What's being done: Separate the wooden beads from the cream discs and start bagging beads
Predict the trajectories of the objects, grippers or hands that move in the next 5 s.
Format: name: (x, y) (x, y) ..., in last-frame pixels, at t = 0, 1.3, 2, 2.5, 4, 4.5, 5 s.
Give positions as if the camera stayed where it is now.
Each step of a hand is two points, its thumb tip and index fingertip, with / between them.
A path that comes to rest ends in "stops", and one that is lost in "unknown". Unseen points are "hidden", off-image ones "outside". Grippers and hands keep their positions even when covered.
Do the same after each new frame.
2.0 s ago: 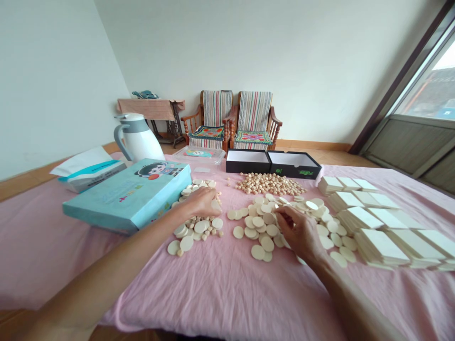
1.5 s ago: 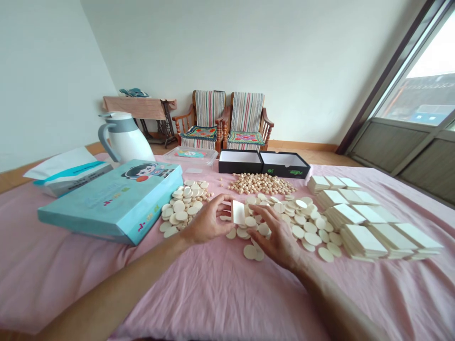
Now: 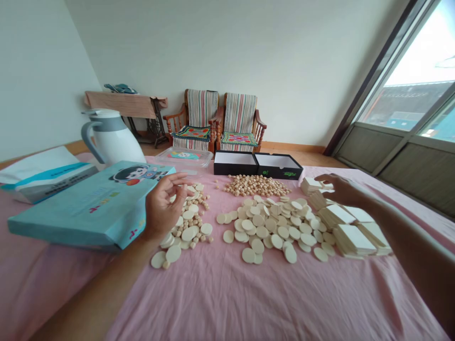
left hand: (189, 187)/(187, 177) (171, 188)/(175, 179) (177, 191)/(182, 183) (181, 193)/(185, 187) (190, 196)/(193, 194) stops
right hand: (323, 194)/(313, 183) (235, 210)/(230, 206) (243, 211)/(239, 210) (207, 233)/(203, 230) (239, 218)/(237, 217) (251, 217)/(250, 214) (275, 188)/(272, 193)

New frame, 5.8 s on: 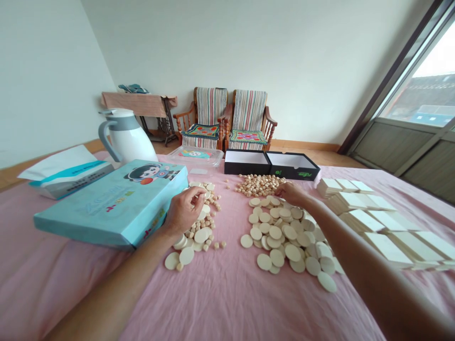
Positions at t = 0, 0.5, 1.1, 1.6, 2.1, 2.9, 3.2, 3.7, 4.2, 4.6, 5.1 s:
left hand: (204, 197)/(206, 195) (204, 197)/(206, 195) (204, 198)/(207, 196) (204, 197)/(207, 196) (203, 197)/(207, 196) (199, 195)/(203, 193) (199, 195)/(203, 193) (200, 196)/(204, 195) (210, 207)/(217, 206) (216, 206)/(220, 209) (240, 184)/(241, 183)
right hand: (283, 194)/(276, 197) (282, 191)/(273, 192) (298, 195)/(291, 196) (285, 191)/(278, 194) (269, 193)/(260, 194) (228, 206)/(221, 204) (221, 207)/(218, 205) (256, 179)/(253, 179) (258, 234)/(256, 238) stops

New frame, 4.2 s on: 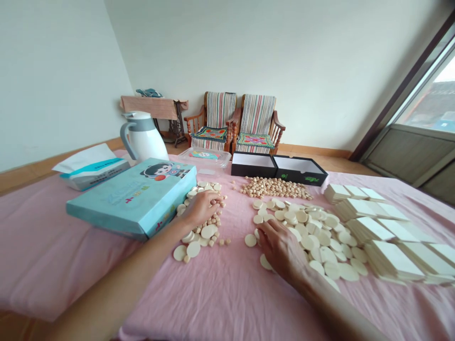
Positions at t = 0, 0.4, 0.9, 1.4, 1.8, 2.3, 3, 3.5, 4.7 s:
left hand: (216, 205)/(223, 204) (223, 204)/(226, 208) (246, 185)/(247, 184) (231, 199)/(235, 200) (239, 187)/(243, 186) (213, 191)/(213, 188) (202, 197)/(207, 193) (213, 201)/(218, 192) (242, 193)/(244, 191)
right hand: (262, 233)/(260, 237) (265, 232)/(261, 237) (263, 232)/(260, 236) (262, 233)/(260, 240) (262, 232)/(258, 237) (263, 233)/(259, 238) (282, 218)/(275, 215) (281, 219)/(274, 217) (278, 222)/(273, 223)

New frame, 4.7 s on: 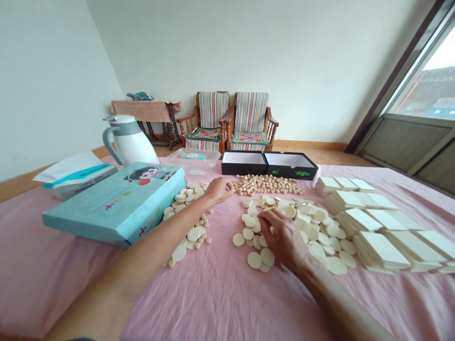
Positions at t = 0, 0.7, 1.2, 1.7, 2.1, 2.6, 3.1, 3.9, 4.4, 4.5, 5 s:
left hand: (230, 192)/(233, 191) (191, 199)/(194, 194) (182, 199)/(188, 195) (186, 201)/(190, 196) stops
right hand: (263, 220)/(258, 222) (232, 240)/(226, 241) (223, 217)/(220, 218) (227, 193)/(225, 196) (214, 209)/(214, 210) (233, 183)/(234, 186) (222, 194)/(221, 194) (206, 227)/(200, 226) (217, 217)/(210, 215) (229, 201)/(223, 199) (219, 204)/(216, 204)

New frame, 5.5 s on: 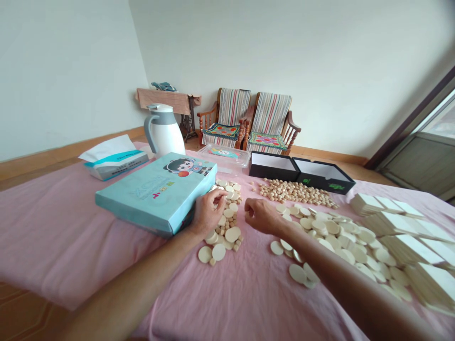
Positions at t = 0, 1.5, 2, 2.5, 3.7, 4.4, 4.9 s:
right hand: (251, 214)/(248, 213) (267, 197)/(263, 198) (246, 249)/(237, 247) (274, 194)/(269, 193) (243, 227)/(237, 230) (256, 215)/(254, 215) (243, 236)/(237, 230)

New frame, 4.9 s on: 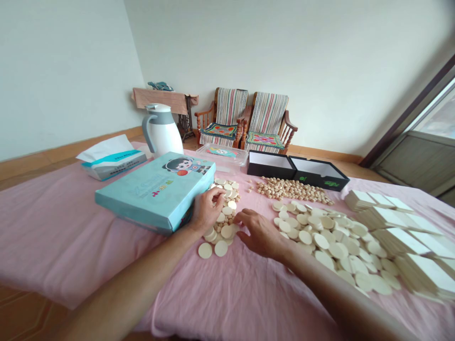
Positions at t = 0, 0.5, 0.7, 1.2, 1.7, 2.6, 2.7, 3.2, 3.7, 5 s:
cream wooden disc: (235, 228) (249, 225) (289, 223) hidden hidden hidden hidden hidden hidden hidden
cream wooden disc: hidden hidden hidden hidden hidden (228, 209) (228, 209) (258, 215) hidden hidden
left hand: (224, 197)/(227, 194) (224, 196)/(228, 195) (224, 196)/(228, 195) (225, 196)/(227, 195) (225, 196)/(227, 194) (229, 211)/(234, 206) (231, 212)/(235, 206) (258, 218)/(261, 211) (228, 195)/(232, 192) (234, 191)/(236, 194)
right hand: (241, 232)/(236, 226) (253, 230)/(248, 225) (283, 222)/(280, 217) (265, 232)/(257, 225) (234, 241)/(229, 235) (307, 220)/(301, 217) (311, 219)/(305, 217) (316, 217)/(310, 217) (316, 218)/(312, 223) (315, 218)/(317, 230)

